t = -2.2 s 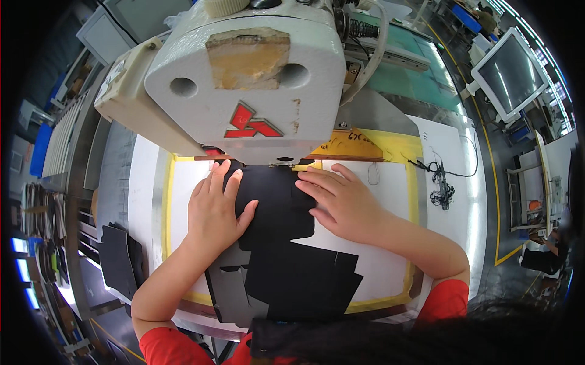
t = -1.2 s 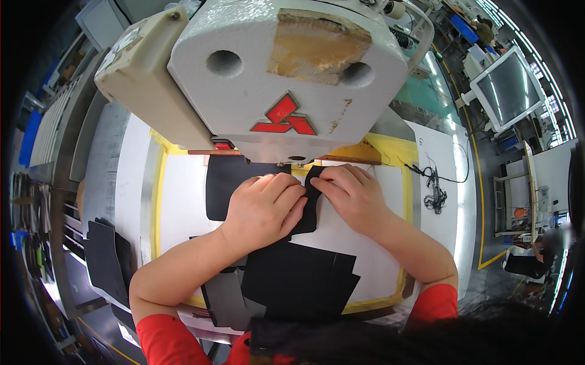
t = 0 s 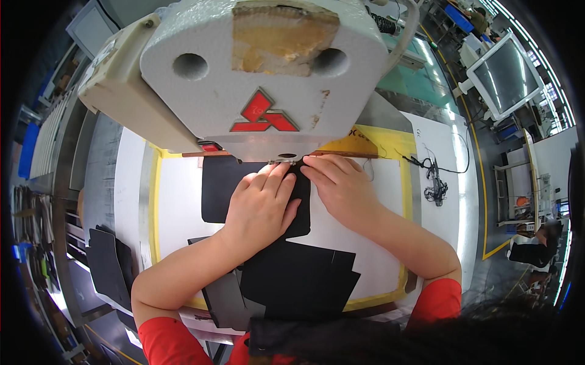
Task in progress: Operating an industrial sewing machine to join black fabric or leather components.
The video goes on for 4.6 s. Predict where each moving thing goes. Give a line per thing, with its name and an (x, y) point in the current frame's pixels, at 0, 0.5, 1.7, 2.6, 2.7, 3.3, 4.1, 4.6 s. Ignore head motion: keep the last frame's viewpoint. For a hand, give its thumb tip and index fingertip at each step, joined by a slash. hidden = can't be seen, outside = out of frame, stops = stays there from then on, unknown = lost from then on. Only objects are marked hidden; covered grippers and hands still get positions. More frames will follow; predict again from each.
black fabric panel with tab: (229, 181) (229, 180) (224, 184) (259, 184) (261, 188) (385, 183) (411, 297) hidden
left hand: (291, 202)/(291, 174) (293, 202)/(294, 173) (292, 197)/(290, 173) (175, 235)/(175, 225) (148, 241)/(145, 231) (176, 251)/(174, 244) (179, 261)/(168, 224) (136, 245)/(131, 238)
right hand: (320, 183)/(305, 168) (320, 190)/(305, 172) (310, 190)/(302, 173) (300, 209)/(285, 191) (300, 211)/(286, 194) (435, 218)/(435, 207) (402, 308)/(401, 304) (398, 223)/(397, 215)

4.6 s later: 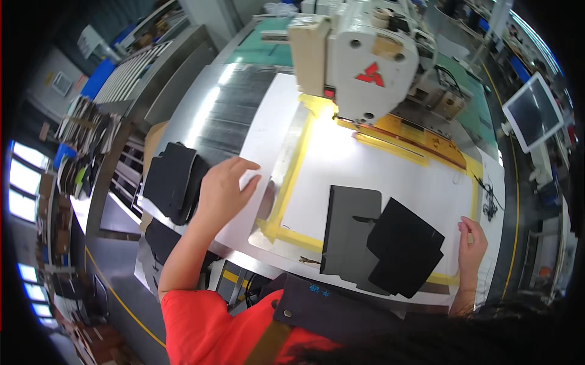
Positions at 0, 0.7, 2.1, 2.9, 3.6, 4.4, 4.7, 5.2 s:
black slotted fabric piece: (169, 181) (177, 179) (226, 176) (299, 161) (391, 156) (396, 151) (397, 146) (398, 141)
left hand: (254, 178)/(253, 169) (185, 175)/(179, 169) (236, 155)/(229, 161) (317, 133)/(310, 128) (379, 179)/(390, 154) (379, 182)/(389, 152) (380, 170)/(391, 140) (373, 173)/(381, 141)
right hand: (464, 224)/(464, 219) (390, 173)/(389, 169) (390, 174)/(386, 170) (329, 163)/(322, 154) (408, 177)/(405, 166) (387, 181)/(404, 152) (382, 176)/(398, 152) (380, 177)/(400, 147)

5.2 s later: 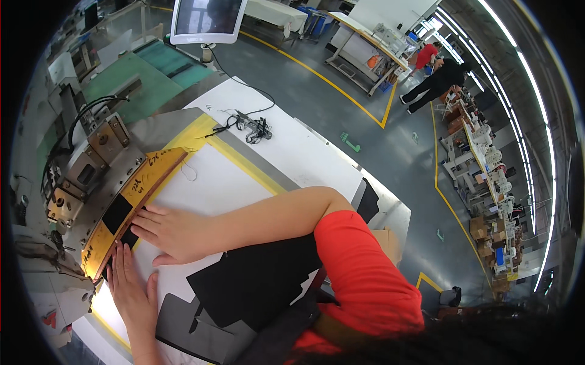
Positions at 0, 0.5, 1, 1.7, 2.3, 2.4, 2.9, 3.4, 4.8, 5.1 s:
black slotted fabric piece: (126, 230) (118, 216) (118, 215) (123, 212) stops
left hand: (152, 274)/(123, 246) (156, 282)/(127, 255) (157, 281)/(127, 254) (163, 278)/(131, 252) (165, 278)/(129, 254) (166, 278)/(131, 254) (165, 280)/(133, 260) (161, 281)/(129, 261) stops

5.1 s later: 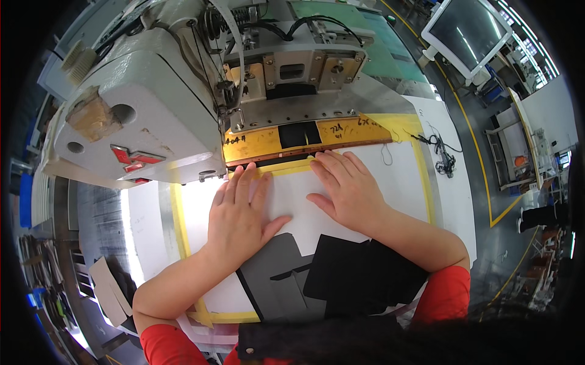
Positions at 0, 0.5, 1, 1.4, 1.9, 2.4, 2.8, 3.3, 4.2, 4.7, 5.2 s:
black fabric panel with tab: (386, 273) (386, 273) (386, 273) (386, 273) (386, 273) (389, 265) (344, 248) (306, 218) (292, 205) (294, 204) (284, 205)
left hand: (284, 216)/(264, 174) (287, 216)/(269, 175) (287, 217)/(270, 175) (287, 217)/(266, 176) (279, 213)/(267, 171) (278, 206)/(270, 173) (297, 245)/(299, 211) (278, 216)/(283, 205) (274, 214)/(260, 175) stops
right hand: (312, 198)/(316, 163) (314, 196)/(315, 160) (315, 195)/(316, 160) (313, 197)/(317, 162) (311, 182)/(313, 154) (399, 241)/(400, 228) (362, 244)/(357, 233) (284, 179)/(291, 174) (268, 162)/(283, 157) (292, 158)/(300, 150) (285, 208)/(279, 174)

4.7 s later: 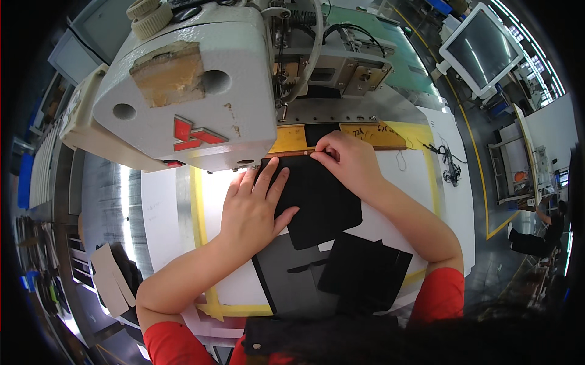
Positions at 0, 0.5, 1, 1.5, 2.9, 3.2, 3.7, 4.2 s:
black fabric panel with tab: (313, 201) (303, 201) (299, 199) (295, 198) (314, 271) stops
left hand: (292, 209)/(285, 170) (289, 209)/(284, 169) (288, 212)/(279, 173) (284, 215)/(279, 173) (283, 208)/(281, 173) (286, 208)/(281, 174) (289, 211)/(281, 174) (277, 204)/(271, 170)
right hand: (314, 156)/(322, 150) (303, 204)/(300, 170) (309, 206)/(312, 169) (306, 206)/(311, 170) (330, 189)/(336, 175) (331, 188)/(336, 169) (331, 187)/(336, 166) (323, 186)/(330, 165)

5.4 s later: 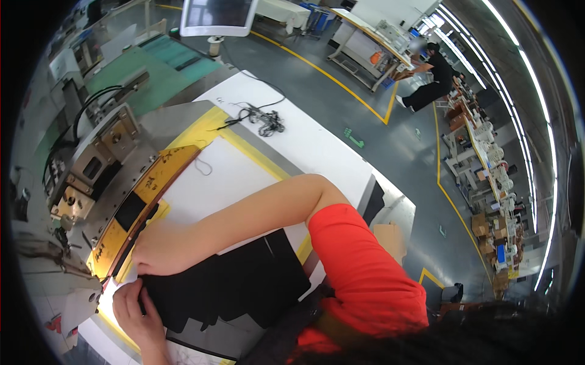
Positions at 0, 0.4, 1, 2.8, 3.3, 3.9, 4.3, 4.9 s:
black fabric panel with tab: (187, 290) (185, 264) (176, 259) (169, 269) stops
left hand: (140, 291)/(137, 281) (175, 296)/(162, 283) (164, 285)/(137, 268) stops
right hand: (146, 276)/(150, 267) (146, 249)/(152, 236) (138, 241)/(145, 230) (171, 270)/(145, 248) (174, 263)/(145, 243) (175, 258)/(147, 238) (175, 257)/(146, 237) unknown

